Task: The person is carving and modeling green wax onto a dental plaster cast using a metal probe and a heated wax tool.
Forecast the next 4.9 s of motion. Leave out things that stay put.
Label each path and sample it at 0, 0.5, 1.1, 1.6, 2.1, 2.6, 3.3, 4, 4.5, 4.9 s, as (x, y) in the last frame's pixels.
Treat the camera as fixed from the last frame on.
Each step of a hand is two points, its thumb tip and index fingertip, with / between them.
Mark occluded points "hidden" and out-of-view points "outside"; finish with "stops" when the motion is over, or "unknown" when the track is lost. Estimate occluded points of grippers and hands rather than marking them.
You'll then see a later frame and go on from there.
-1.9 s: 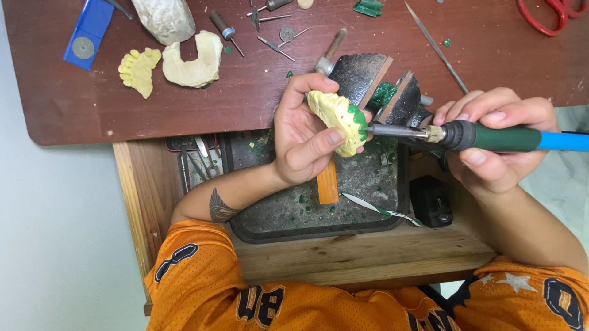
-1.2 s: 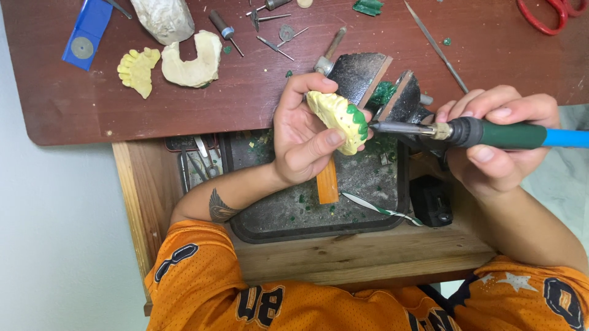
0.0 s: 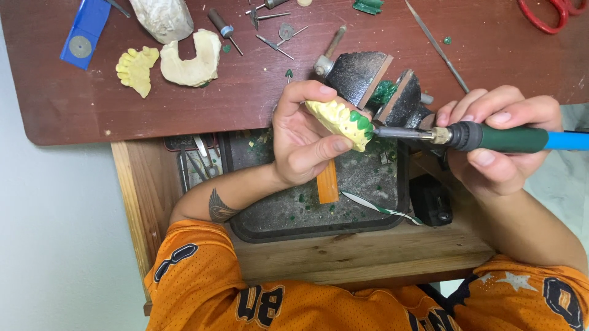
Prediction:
yellow dental cast with green wax teeth: (341, 122) (342, 122) (342, 122) (337, 115) (339, 109) (346, 115) (349, 116) (345, 121) stops
green and blue soldering iron: (486, 137) (487, 136) (487, 136) (498, 130) (506, 122) (502, 113) (501, 113) (498, 139) (489, 148) (487, 148)
left hand: (348, 146)/(326, 96) (348, 146)/(326, 96) (348, 147)/(327, 96) (339, 139)/(324, 61) (334, 131)/(330, 54) (345, 141)/(328, 75) (347, 142)/(333, 77) (344, 145)/(330, 90) (347, 147)/(333, 82) (347, 148)/(331, 84)
right hand: (474, 154)/(503, 121) (474, 152)/(506, 120) (474, 151)/(507, 122) (497, 149)/(521, 115) (505, 135)/(530, 109) (502, 122)/(525, 98) (501, 122)/(522, 96) (490, 157)/(518, 124) (477, 163)/(505, 132) (476, 164)/(503, 134)

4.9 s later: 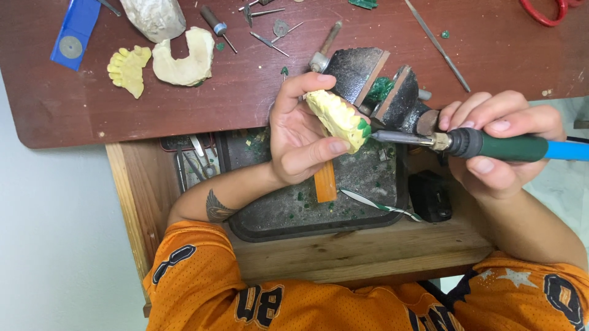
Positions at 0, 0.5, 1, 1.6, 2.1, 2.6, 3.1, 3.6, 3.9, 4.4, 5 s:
green and blue soldering iron: (485, 144) (483, 144) (484, 144) (483, 142) (485, 141) (497, 124) (497, 112) (497, 111) (497, 110) (488, 142) (483, 141)
left hand: (343, 147)/(325, 82) (344, 147)/(326, 82) (344, 148)/(326, 84) (343, 147)/(325, 84) (343, 148)/(324, 86) (333, 140)/(324, 64) (339, 140)/(322, 79) stops
right hand: (474, 160)/(501, 130) (472, 160)/(499, 130) (473, 158)/(502, 129) (472, 157)/(499, 126) (475, 158)/(502, 127) (496, 139)/(521, 111) (502, 122)/(523, 99) (500, 120)/(520, 96) (500, 120)/(520, 96) (477, 157)/(502, 126) (470, 157)/(497, 127)

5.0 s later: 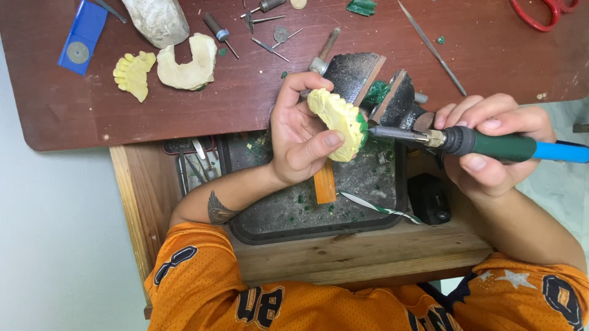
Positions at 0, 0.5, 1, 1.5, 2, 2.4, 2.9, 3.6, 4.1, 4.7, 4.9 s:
green and blue soldering iron: (480, 143) (480, 142) (478, 142) (478, 143) (478, 144) (491, 141) (498, 124) (492, 117) (492, 116) (482, 145) (480, 146)
left hand: (337, 139)/(323, 86) (337, 140)/(323, 85) (337, 140)/(323, 86) (337, 141)/(322, 85) (336, 140)/(322, 86) (330, 133)/(324, 68) (325, 124)/(327, 59) (335, 137)/(325, 88) stops
right hand: (468, 158)/(493, 128) (469, 158)/(494, 128) (467, 158)/(493, 128) (468, 159)/(491, 129) (466, 159)/(493, 131) (484, 156)/(511, 126) (496, 138)/(517, 114) (495, 125)/(514, 102) (496, 123)/(514, 102) (472, 160)/(497, 131) (463, 159)/(492, 131)

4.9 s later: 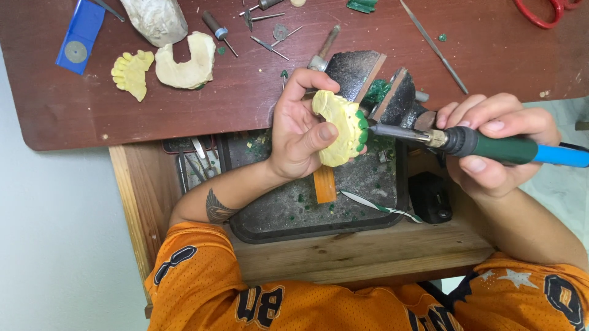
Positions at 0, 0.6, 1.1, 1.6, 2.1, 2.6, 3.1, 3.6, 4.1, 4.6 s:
green and blue soldering iron: (481, 144) (480, 143) (481, 144) (481, 145) (480, 145) (479, 142) (478, 142) (477, 141) (478, 142) (500, 127)
left hand: (335, 132)/(329, 87) (335, 132)/(328, 86) (336, 132)/(329, 86) (336, 134)/(328, 88) (336, 133)/(329, 87) (335, 133)/(328, 84) (335, 134)/(330, 86) (336, 134)/(329, 86) (335, 134)/(329, 85) (336, 140)/(330, 66)
right hand: (465, 158)/(494, 129) (465, 157)/(494, 128) (467, 159)/(496, 130) (468, 160)/(495, 132) (466, 159)/(494, 131) (466, 158)/(494, 129) (465, 158)/(492, 129) (466, 156)/(492, 129) (465, 158)/(494, 129) (502, 141)/(523, 112)

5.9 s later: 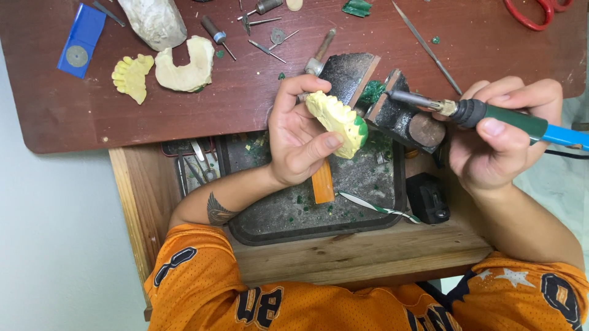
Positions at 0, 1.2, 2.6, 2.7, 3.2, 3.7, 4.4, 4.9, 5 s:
green and blue soldering iron: (487, 115) (476, 144) (473, 142) (474, 142) (476, 144) (476, 141) (476, 141) (488, 132) (487, 126)
right hand: (491, 121)/(512, 103) (466, 157)/(489, 130) (465, 155)/(490, 129) (466, 155)/(489, 128) (466, 156)/(491, 129) (465, 153)/(491, 127) (466, 156)/(492, 128) (487, 143)/(507, 116) (486, 138)/(510, 113)

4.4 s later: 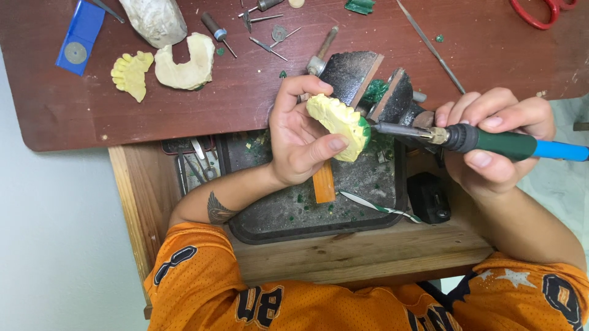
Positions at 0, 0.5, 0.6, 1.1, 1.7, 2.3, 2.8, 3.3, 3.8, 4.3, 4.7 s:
green and blue soldering iron: (481, 141) (494, 131) (493, 126) (486, 118) (487, 118) (477, 140) stops
left hand: (342, 143)/(322, 88) (335, 139)/(327, 73) (334, 139)/(319, 85) (337, 138)/(328, 95) (333, 131)/(332, 89) stops
right hand: (471, 156)/(498, 127) (492, 142)/(513, 115) (492, 137)/(516, 112) (486, 127)/(508, 107) (489, 127)/(509, 108) (466, 156)/(492, 127) stops

